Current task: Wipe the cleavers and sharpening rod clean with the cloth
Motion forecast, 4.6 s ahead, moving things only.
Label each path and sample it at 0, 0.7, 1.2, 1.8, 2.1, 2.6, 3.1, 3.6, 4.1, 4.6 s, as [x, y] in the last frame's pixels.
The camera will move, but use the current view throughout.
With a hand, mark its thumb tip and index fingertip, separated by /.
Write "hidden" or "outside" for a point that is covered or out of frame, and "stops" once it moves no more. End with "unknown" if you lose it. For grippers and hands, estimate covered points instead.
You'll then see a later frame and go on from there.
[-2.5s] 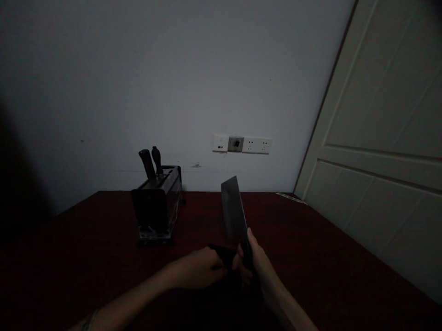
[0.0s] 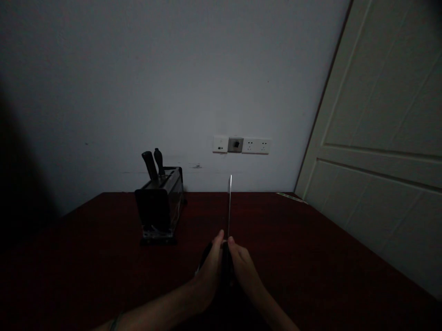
steel cleaver with black handle: [229, 221] [226, 213] [220, 212] [213, 220] [212, 222] [211, 226] [211, 230] [213, 229] stops
black and grey cloth: [206, 257] [206, 257] [206, 257] [206, 257] [206, 257] [208, 282] [233, 220] [235, 230] [235, 236] [234, 241]
left hand: [221, 234]/[235, 258] [214, 223]/[221, 256] [207, 221]/[210, 254] [200, 228]/[200, 257] [199, 230]/[198, 260] [197, 236]/[195, 269] [198, 240]/[195, 275] [198, 241]/[198, 273] [203, 241]/[200, 278] [203, 241]/[200, 279]
right hand: [229, 237]/[221, 255] [252, 226]/[237, 250] [233, 242]/[232, 251] [219, 269]/[222, 245] [220, 268]/[225, 247] [227, 264]/[223, 258] [248, 204]/[247, 206] [238, 222]/[239, 224] unknown

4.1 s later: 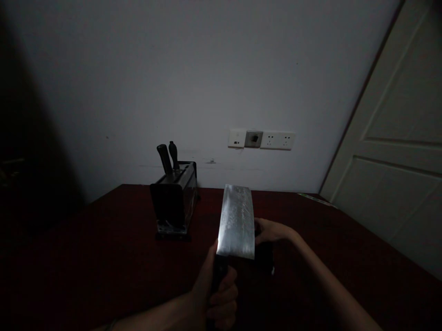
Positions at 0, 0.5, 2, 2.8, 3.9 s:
steel cleaver with black handle: [235, 234] [236, 234] [232, 215] [237, 242] [226, 252]
black and grey cloth: [264, 246] [264, 254] [235, 248] [236, 225] [225, 218]
left hand: [220, 244]/[219, 289] [220, 244]/[219, 290] [221, 248]/[223, 293] [221, 245]/[222, 296] [211, 263]/[201, 321]

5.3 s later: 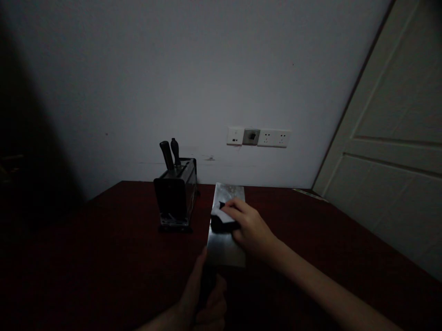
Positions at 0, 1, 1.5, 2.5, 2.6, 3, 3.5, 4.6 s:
steel cleaver with black handle: [227, 243] [229, 241] [222, 226] [228, 228] [228, 231] [225, 221] stops
black and grey cloth: [223, 220] [234, 204] [233, 237] [218, 263] [214, 274] [226, 240] [223, 239] [232, 249]
left hand: [210, 254]/[206, 303] [212, 255]/[204, 309] [210, 253]/[206, 306] [208, 259]/[205, 309] [206, 257]/[203, 310] [208, 250]/[206, 300] [209, 248]/[204, 295] [206, 241]/[209, 285]
right hand: [237, 225]/[218, 214] [245, 209]/[229, 201] [245, 243]/[226, 233] [231, 269]/[211, 258] [227, 277]/[210, 268] [243, 247]/[221, 234] [236, 244]/[217, 234] [242, 252]/[221, 242]

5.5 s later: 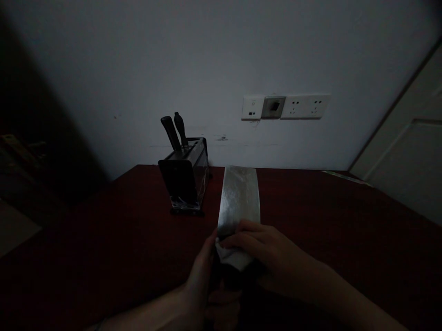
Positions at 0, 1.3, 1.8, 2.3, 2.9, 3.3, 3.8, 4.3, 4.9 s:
steel cleaver with black handle: [238, 212] [261, 200] [261, 199] [261, 200] [262, 200] [264, 200] [263, 198] [263, 197] [266, 184]
black and grey cloth: [238, 260] [270, 244] [271, 244] [267, 246] [262, 255] [267, 254] [280, 251] [311, 231] [335, 224]
left hand: [216, 233]/[216, 288] [241, 224]/[241, 279] [241, 224]/[242, 280] [241, 223]/[237, 280] [240, 225]/[235, 283] [244, 226]/[238, 283] [243, 221]/[238, 281] [240, 221]/[250, 277] [256, 245]/[261, 265]
right hand: [252, 263]/[221, 250] [272, 252]/[257, 239] [275, 252]/[258, 240] [270, 251]/[250, 239] [270, 257]/[247, 242] [272, 253]/[253, 245] [279, 255]/[266, 248] [286, 240]/[287, 227] [310, 225]/[310, 218]

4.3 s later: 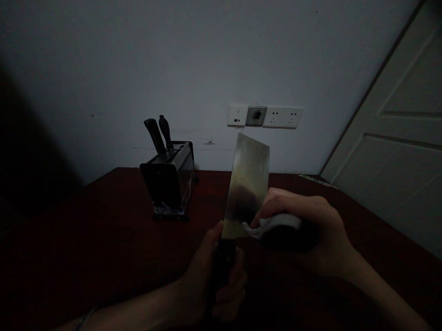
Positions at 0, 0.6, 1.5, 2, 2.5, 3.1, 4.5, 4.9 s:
steel cleaver with black handle: [244, 200] [246, 188] [232, 193] [230, 198] [228, 204] [224, 202] stops
black and grey cloth: [282, 231] [300, 223] [316, 224] [267, 228] [253, 241] [250, 246] [255, 255] [253, 259]
left hand: [223, 225]/[230, 280] [236, 248]/[241, 267] [245, 246]/[240, 248] [243, 246]/[243, 259] [246, 251]/[244, 255] [242, 251]/[243, 253] [238, 260]/[230, 243] [237, 263]/[232, 245]
right hand: [262, 241]/[262, 228] [281, 225]/[280, 219] [301, 223]/[290, 210] [264, 236]/[252, 229] [262, 248]/[235, 239] [254, 252]/[232, 243] [258, 265]/[230, 252] [258, 270]/[228, 249]

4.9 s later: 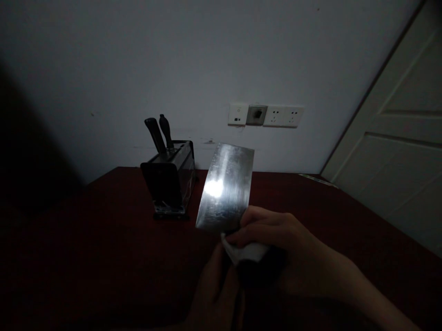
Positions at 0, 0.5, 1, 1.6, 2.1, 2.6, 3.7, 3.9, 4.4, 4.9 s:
steel cleaver with black handle: [224, 200] [222, 202] [221, 201] [220, 199] [224, 199] [216, 194] [216, 195] [214, 196] [212, 193] [215, 188]
black and grey cloth: [254, 259] [254, 252] [254, 253] [248, 250] [252, 256] [271, 225] [251, 254] stops
left hand: [238, 264]/[232, 245] [243, 268]/[239, 251] [243, 265]/[235, 247] [235, 248]/[234, 242] [241, 251]/[240, 247] [231, 238]/[232, 246] [231, 235]/[232, 248] [230, 234]/[232, 247] [228, 229]/[231, 246] [214, 216]/[229, 242]
right hand: [258, 270]/[228, 250] [257, 260]/[234, 249] [257, 263]/[232, 249] [255, 260]/[226, 244] [256, 264]/[227, 247] [272, 228]/[252, 225] [235, 227]/[234, 236] [233, 216]/[235, 235] [227, 230]/[227, 234] [229, 214]/[233, 220]

